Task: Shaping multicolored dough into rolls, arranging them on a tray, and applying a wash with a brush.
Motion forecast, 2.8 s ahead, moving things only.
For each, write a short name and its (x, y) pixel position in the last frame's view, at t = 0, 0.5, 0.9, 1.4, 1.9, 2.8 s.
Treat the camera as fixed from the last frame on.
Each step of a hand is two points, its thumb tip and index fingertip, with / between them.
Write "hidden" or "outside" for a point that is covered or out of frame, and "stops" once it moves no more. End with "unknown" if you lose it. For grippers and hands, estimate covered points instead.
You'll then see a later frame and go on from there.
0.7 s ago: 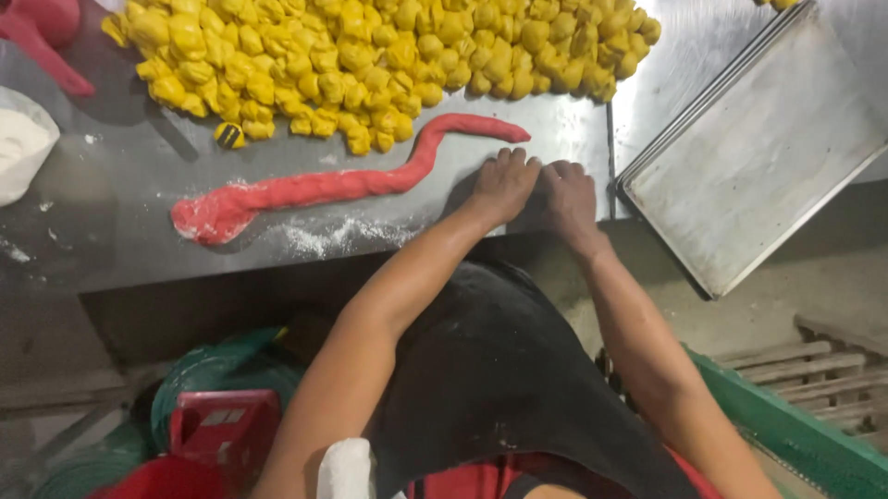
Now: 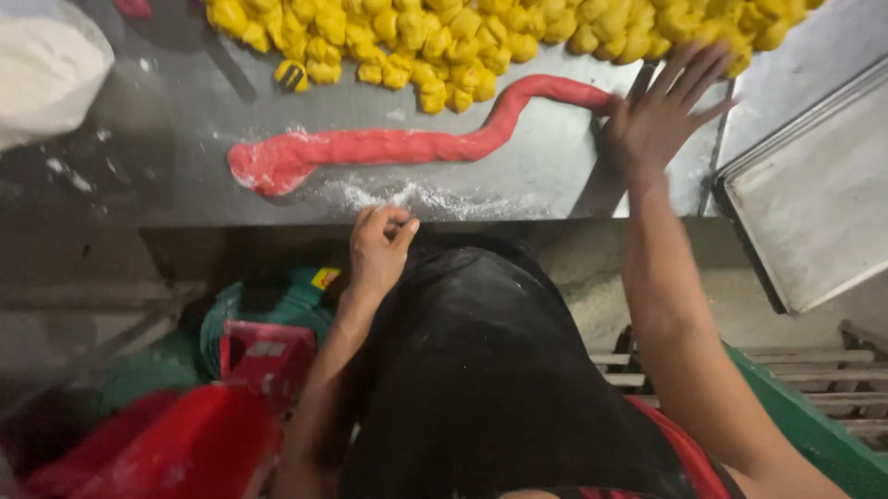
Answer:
yellow dough roll: hidden (622, 188) (784, 179) outside outside outside
left hand: (415, 225)/(404, 220) (432, 188)/(423, 180) (531, 178)/(521, 170) (551, 175)/(537, 169) (576, 169)/(563, 164) (572, 159)/(567, 141)
right hand: (612, 96)/(687, 59) (630, 202)/(639, 182) (785, 183)/(779, 161) outside outside (655, 135)/(659, 122)

